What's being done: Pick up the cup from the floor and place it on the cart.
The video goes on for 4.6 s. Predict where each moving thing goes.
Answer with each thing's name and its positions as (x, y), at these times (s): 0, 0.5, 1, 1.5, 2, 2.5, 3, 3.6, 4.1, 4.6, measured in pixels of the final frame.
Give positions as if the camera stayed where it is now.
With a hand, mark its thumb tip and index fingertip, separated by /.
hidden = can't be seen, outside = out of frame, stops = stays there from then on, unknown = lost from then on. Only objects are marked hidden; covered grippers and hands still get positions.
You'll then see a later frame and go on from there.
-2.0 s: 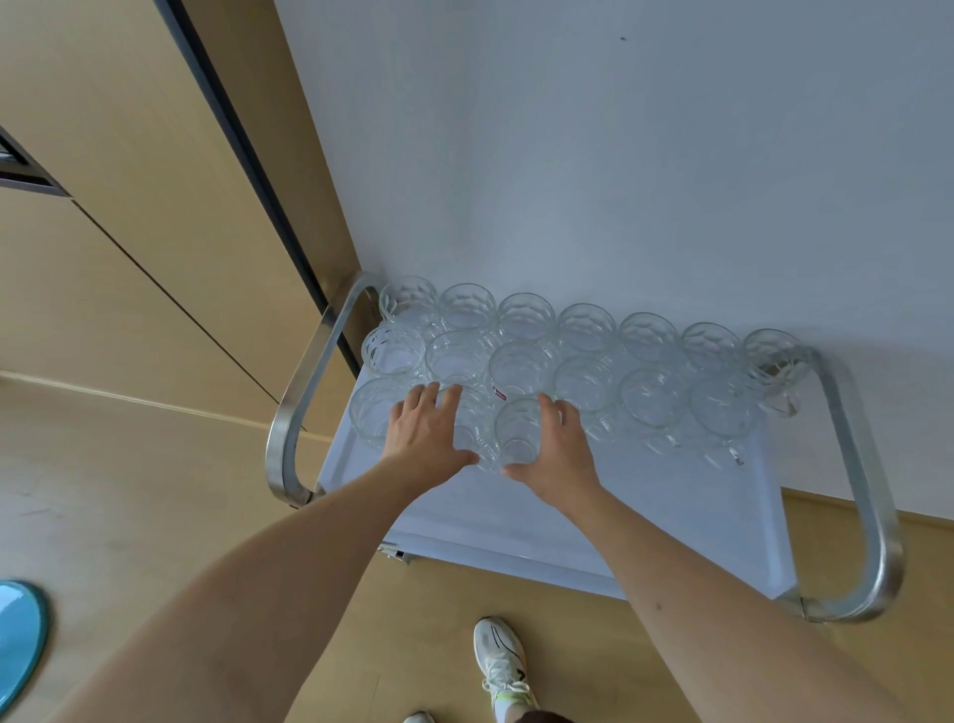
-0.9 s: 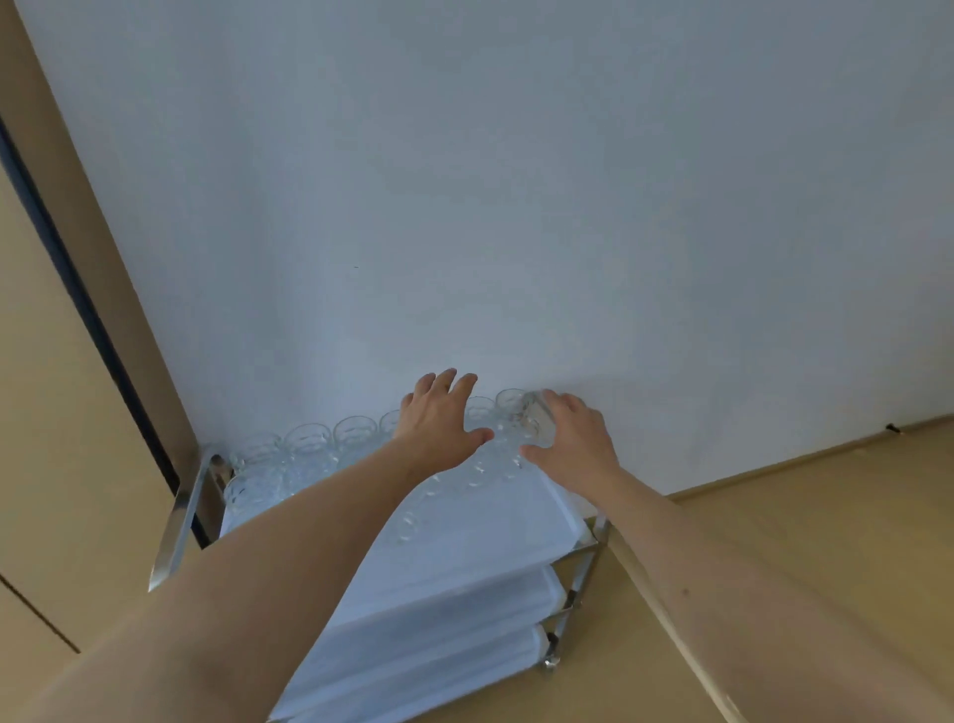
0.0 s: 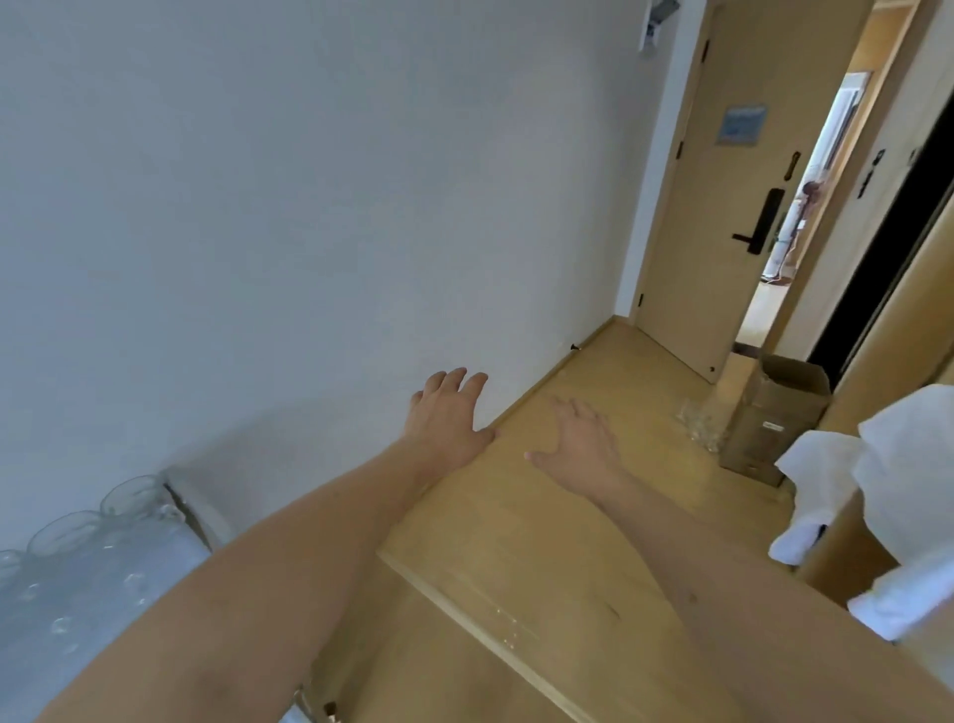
left hand: (497, 426)/(480, 370) (594, 404)/(585, 359) (583, 352)/(585, 319) (588, 342)/(593, 315) (640, 332)/(642, 311) (670, 323)/(671, 307) (673, 312)/(673, 300) (698, 308)/(698, 299) (722, 322)/(719, 316) (717, 357)/(711, 355)
right hand: (525, 451)/(554, 394) (609, 427)/(640, 384) (590, 369)/(623, 342) (598, 362)/(630, 343) (646, 340)/(673, 327) (676, 336)/(699, 327) (678, 323)/(697, 318) (700, 320)/(716, 318) (728, 332)/(740, 334) (722, 368)/(734, 373)

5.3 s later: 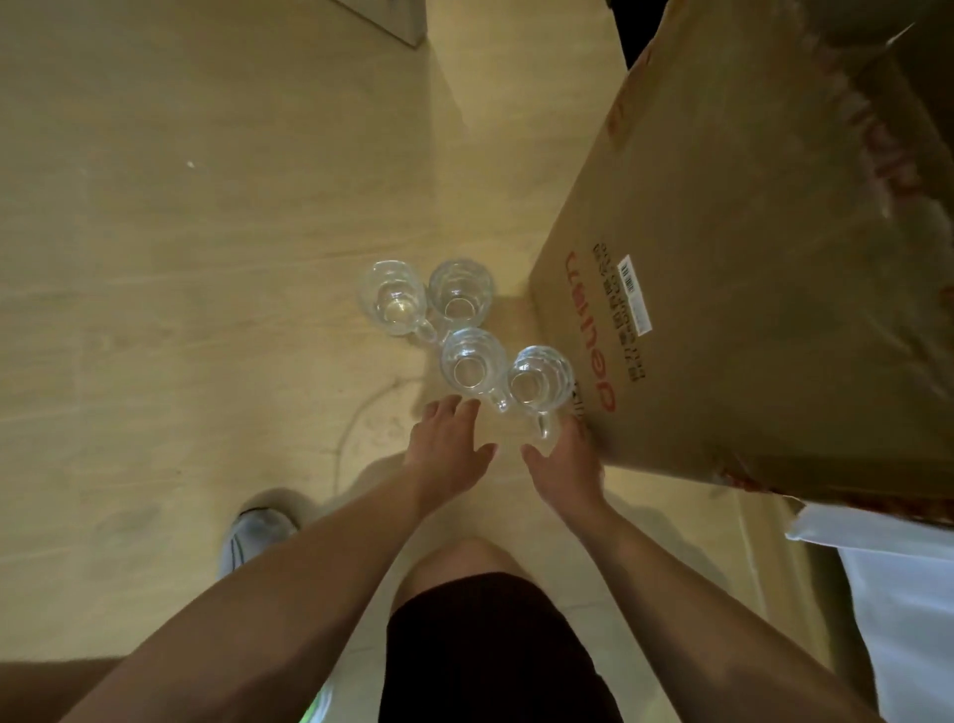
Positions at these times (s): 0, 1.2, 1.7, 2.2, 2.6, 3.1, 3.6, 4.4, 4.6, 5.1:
clear glass mug: (473, 364) (471, 362) (443, 387) outside hidden hidden hidden hidden hidden hidden
clear glass mug: (540, 380) (537, 381) (550, 401) (827, 113) hidden hidden hidden hidden hidden hidden
left hand: (495, 444)/(470, 401) (507, 408)/(503, 405) (449, 418)/(456, 432) unknown
right hand: (522, 447)/(559, 413) (518, 420)/(516, 430) (527, 447)/(536, 456) (771, 358)/(840, 429) unknown

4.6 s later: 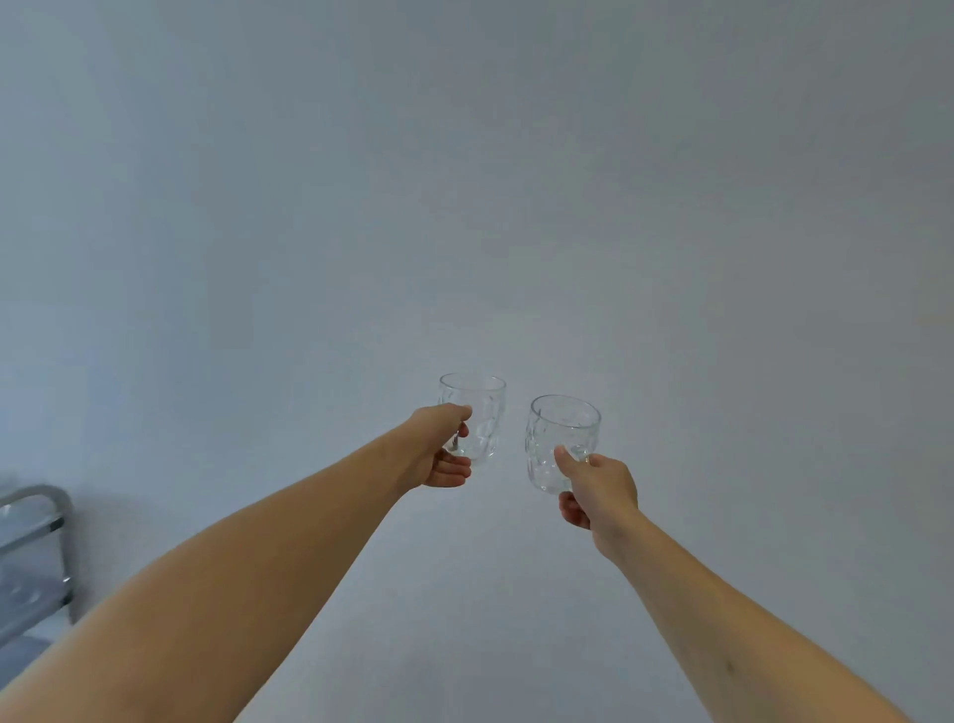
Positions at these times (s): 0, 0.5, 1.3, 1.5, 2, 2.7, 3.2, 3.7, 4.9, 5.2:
clear glass mug: (473, 414) (146, 407) outside outside outside outside outside outside outside outside
clear glass mug: (562, 441) (282, 417) outside outside outside outside outside outside outside outside
left hand: (469, 413)/(465, 438) (126, 403)/(125, 437) outside outside outside outside outside outside outside outside
right hand: (556, 449)/(564, 470) (264, 423)/(285, 455) outside outside outside outside outside outside outside outside

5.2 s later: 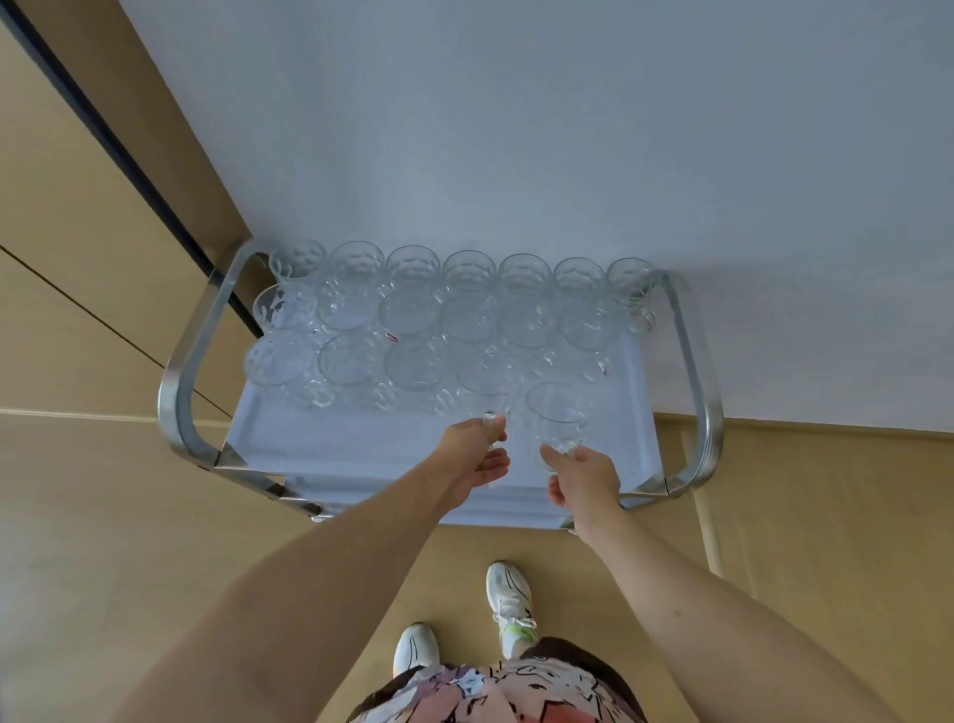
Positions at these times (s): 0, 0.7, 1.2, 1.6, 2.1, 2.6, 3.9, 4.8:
clear glass mug: (558, 414) (560, 402) (561, 402) (560, 400) (550, 389) (543, 381) hidden hidden
left hand: (501, 420)/(504, 441) (522, 430)/(525, 438) (497, 435)/(474, 427) (499, 423)/(484, 353) (498, 407)/(467, 355) (499, 399)/(467, 349) (663, 412)/(675, 334) outside
right hand: (543, 447)/(565, 472) (558, 439)/(576, 464) (547, 436)/(594, 406) (537, 428)/(586, 383) (530, 416)/(564, 371) (525, 410)/(562, 363) (673, 457)/(757, 402) outside

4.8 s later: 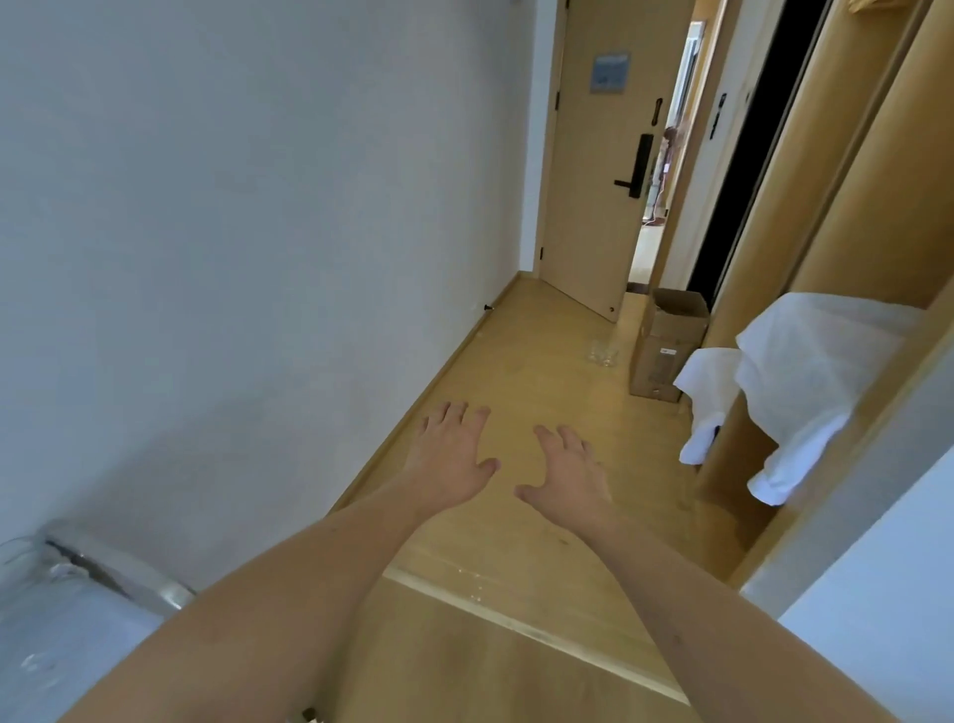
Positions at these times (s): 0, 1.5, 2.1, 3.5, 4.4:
left hand: (499, 459)/(483, 406) (546, 315)/(545, 294) (593, 283)/(589, 268) (595, 247)/(594, 239) (608, 263)/(605, 260)
right hand: (511, 486)/(538, 423) (552, 328)/(575, 309) (598, 288)/(615, 275) (604, 252)/(618, 248) (619, 270)/(629, 271)

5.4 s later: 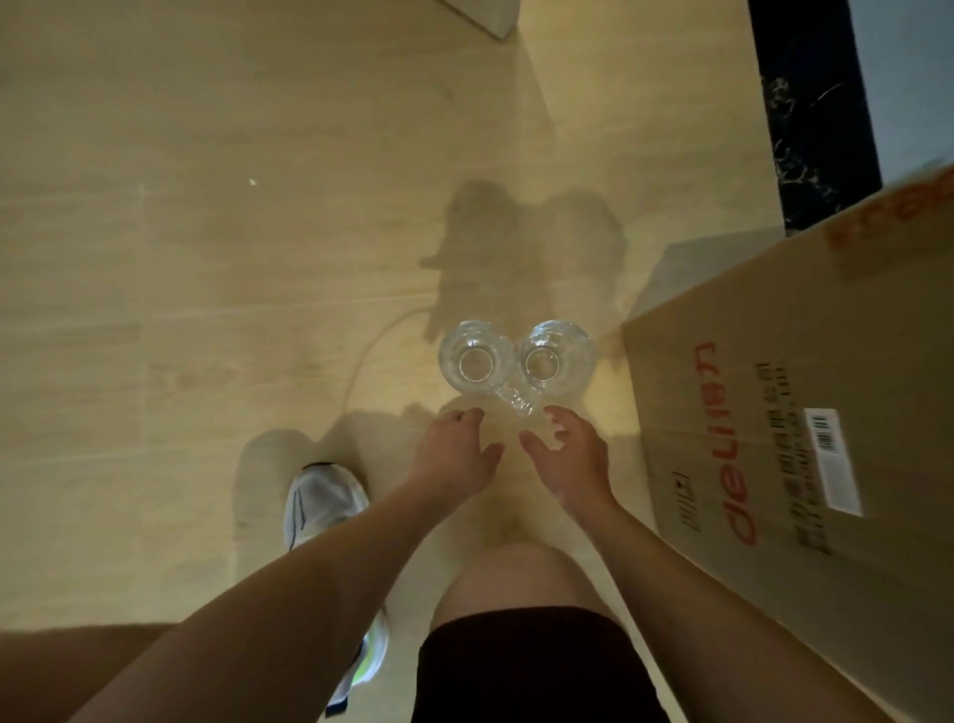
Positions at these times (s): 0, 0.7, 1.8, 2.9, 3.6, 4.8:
left hand: (499, 441)/(477, 411) (520, 391)/(526, 395) unknown
right hand: (519, 432)/(543, 411) (528, 404)/(517, 409) unknown

